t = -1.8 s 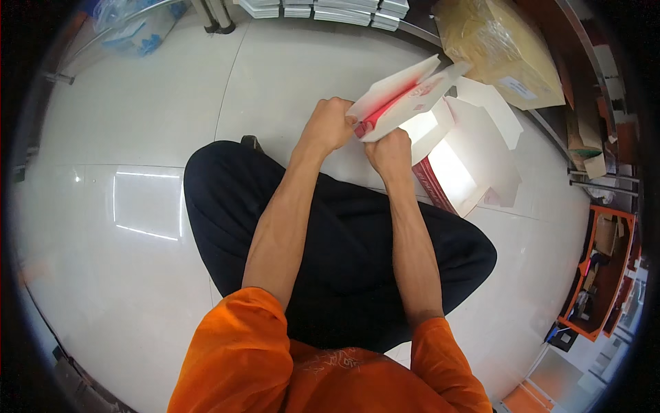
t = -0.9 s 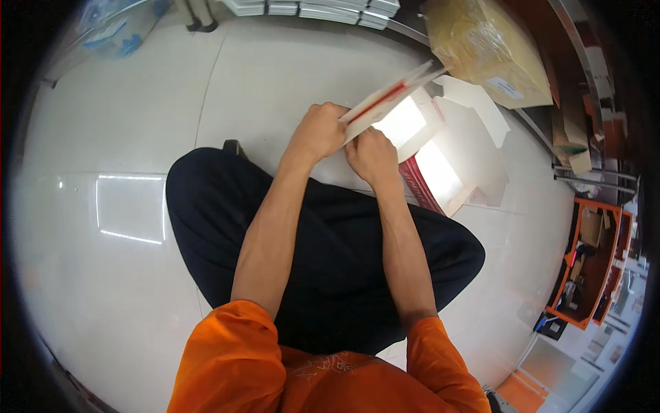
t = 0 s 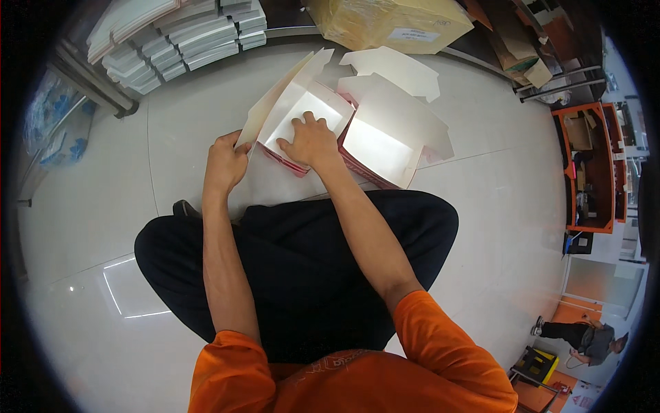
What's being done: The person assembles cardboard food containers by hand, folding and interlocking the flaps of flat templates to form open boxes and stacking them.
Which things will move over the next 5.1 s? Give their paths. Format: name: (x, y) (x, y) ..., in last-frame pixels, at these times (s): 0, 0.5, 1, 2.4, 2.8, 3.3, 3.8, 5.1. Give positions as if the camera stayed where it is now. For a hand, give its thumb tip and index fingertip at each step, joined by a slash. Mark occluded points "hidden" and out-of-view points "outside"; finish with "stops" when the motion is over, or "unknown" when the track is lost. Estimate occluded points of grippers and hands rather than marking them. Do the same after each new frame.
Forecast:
stack of red and white cardboard food boxes: (301, 119) (281, 117) (296, 118) (294, 124) (293, 124) (295, 125) (282, 129) (286, 123)
red and white cardboard food box: (392, 72) (392, 72) (392, 72) (392, 72) (392, 72) (392, 72) (392, 72) (412, 87)
left hand: (246, 142)/(249, 131) (214, 131)/(217, 118) (231, 114)/(221, 104) (223, 118)/(221, 104) (223, 118)/(220, 104) (225, 118)/(223, 103) (219, 128)/(214, 114) (257, 144)/(238, 117)
right hand: (282, 139)/(297, 122) (347, 139)/(354, 124) (436, 190)/(430, 192) (445, 192)/(437, 195) (445, 191)/(437, 195) (446, 190)/(438, 192) (436, 190)/(429, 191) (438, 154)/(439, 150)

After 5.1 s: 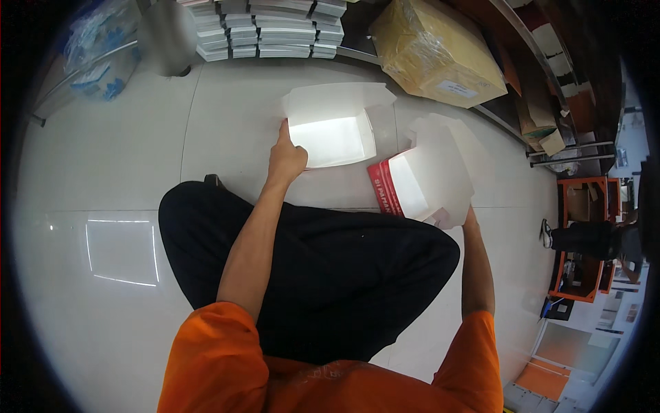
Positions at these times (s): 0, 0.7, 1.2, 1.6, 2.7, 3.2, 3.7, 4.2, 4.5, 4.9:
stack of red and white cardboard food boxes: (330, 134) (333, 169) (332, 169) (329, 169) (305, 140) (303, 140) (301, 140) (296, 139) (313, 139) (315, 141)
red and white cardboard food box: (438, 132) (353, 121) (342, 132) (348, 137) hidden hidden hidden hidden hidden hidden
left hand: (297, 145)/(285, 115) (310, 133)/(307, 115) (296, 139)/(298, 116) (300, 133)/(295, 114) (267, 109)/(261, 122) (261, 108)/(262, 113) (262, 108)/(251, 123) (258, 111)/(250, 122) (272, 113)/(263, 113) (284, 119)/(276, 121)
right hand: (446, 198)/(448, 194) (369, 169)/(366, 162) (376, 173)/(371, 167) (390, 147)/(391, 135) (341, 145)/(347, 134) (344, 142)/(340, 132) (339, 145)/(338, 136) (337, 147)/(337, 138) (356, 140)/(356, 128) (355, 132)/(355, 136)

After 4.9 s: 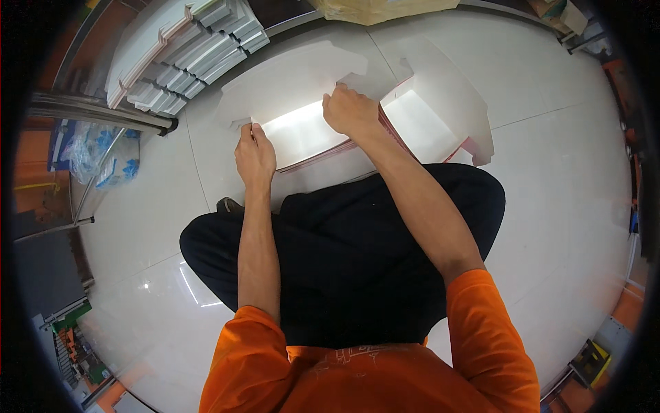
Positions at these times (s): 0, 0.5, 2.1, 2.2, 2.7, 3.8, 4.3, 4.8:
stack of red and white cardboard food boxes: (299, 124) (310, 124) (330, 129) (330, 129) (330, 129) (331, 97) (339, 97) (356, 118)
stack of red and white cardboard food boxes: (428, 121) (428, 125) (308, 88) (309, 89) (326, 83) (321, 93) (328, 93) hidden
left hand: (256, 123)/(256, 126) (258, 117)/(257, 119) (304, 117)/(290, 92) (305, 118)/(291, 92) (316, 118)/(303, 87) (319, 120)/(303, 105) (325, 121)/(312, 106) (308, 132)/(284, 122)
right hand: (332, 95)/(340, 97) (381, 108)/(406, 102) (368, 112)/(352, 110) (368, 113)/(351, 111) (374, 112)/(355, 107) (318, 121)/(332, 112) (324, 119)/(340, 110) (350, 142)/(358, 126)

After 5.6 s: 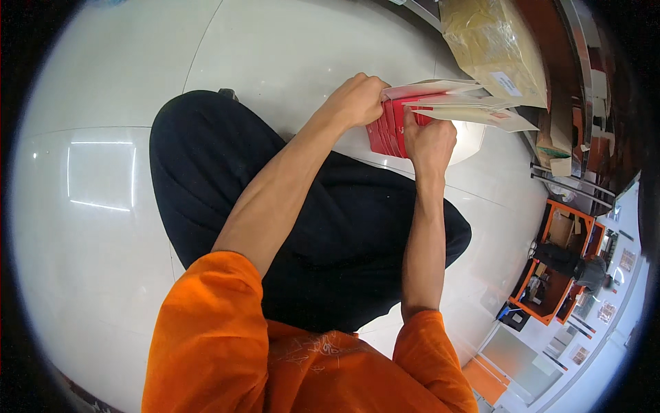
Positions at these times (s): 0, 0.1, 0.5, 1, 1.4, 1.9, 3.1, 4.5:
stack of red and white cardboard food boxes: (418, 124) (417, 124) (418, 123) (425, 122) (425, 118) (432, 117) (345, 53) (333, 62)
left hand: (372, 100)/(386, 96) (371, 101)/(385, 97) (372, 100)/(384, 96) (390, 99)/(395, 98) (383, 100)/(387, 102) (385, 104)/(397, 102) (390, 96)/(382, 70) (378, 66)/(366, 51)
right hand: (410, 106)/(420, 106) (409, 105)/(420, 108) (407, 105)/(418, 107) (406, 103)/(424, 99) (402, 105)/(420, 107) (394, 107)/(409, 106) (369, 98)/(361, 114) (396, 86)/(372, 90)

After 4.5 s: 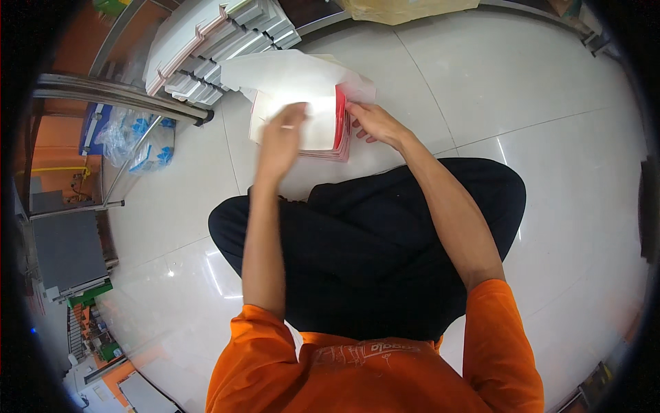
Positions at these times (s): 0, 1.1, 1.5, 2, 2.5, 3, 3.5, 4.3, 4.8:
stack of red and white cardboard food boxes: (304, 119) (330, 100) (330, 99) (335, 99) (333, 99) (314, 100) (298, 116) (291, 127) (283, 132)
left hand: (300, 110)/(294, 104) (281, 101)/(284, 93) (285, 99)/(285, 93) (284, 96)/(288, 96) (289, 102)/(284, 94) (282, 108)/(280, 101) (321, 92)/(318, 92) (325, 98)/(326, 104) (312, 87)/(318, 99)
right hand: (344, 100)/(348, 112) (370, 68)/(372, 70) (373, 79)/(377, 73) (374, 67)/(378, 71) (366, 74)/(367, 82) (338, 81)/(371, 60) (334, 94)/(346, 79) (345, 95)/(345, 87) (334, 103)/(336, 87)

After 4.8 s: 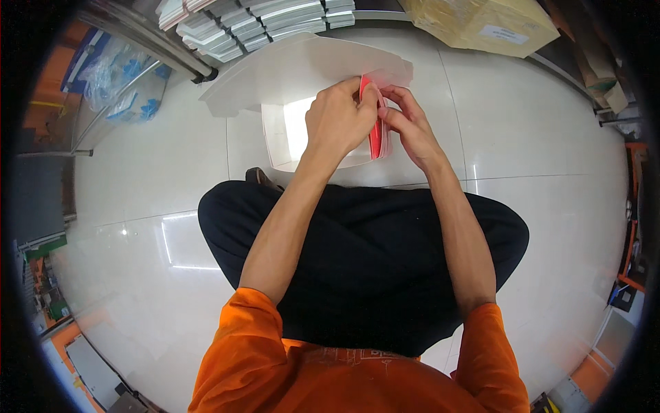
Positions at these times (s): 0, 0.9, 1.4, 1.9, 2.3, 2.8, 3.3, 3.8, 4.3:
stack of red and white cardboard food boxes: (315, 119) (325, 117) (323, 114) (356, 107) (351, 106) (359, 104) (340, 91) (330, 84) (323, 84)
left hand: (371, 83)/(368, 96) (378, 82)/(377, 98) (380, 87)/(373, 98) (366, 109)/(368, 86) (365, 105)/(356, 77) (370, 99)/(365, 81) (373, 104)/(367, 82) (376, 101)/(362, 87) (371, 103)/(357, 98)
right hand: (383, 107)/(383, 88) (387, 97)/(388, 83) (384, 98)/(383, 82) (399, 87)/(384, 79) (369, 116)/(377, 75) (371, 133)/(397, 77) (375, 120)/(396, 83) (385, 105)/(383, 85) (387, 92)/(373, 99)

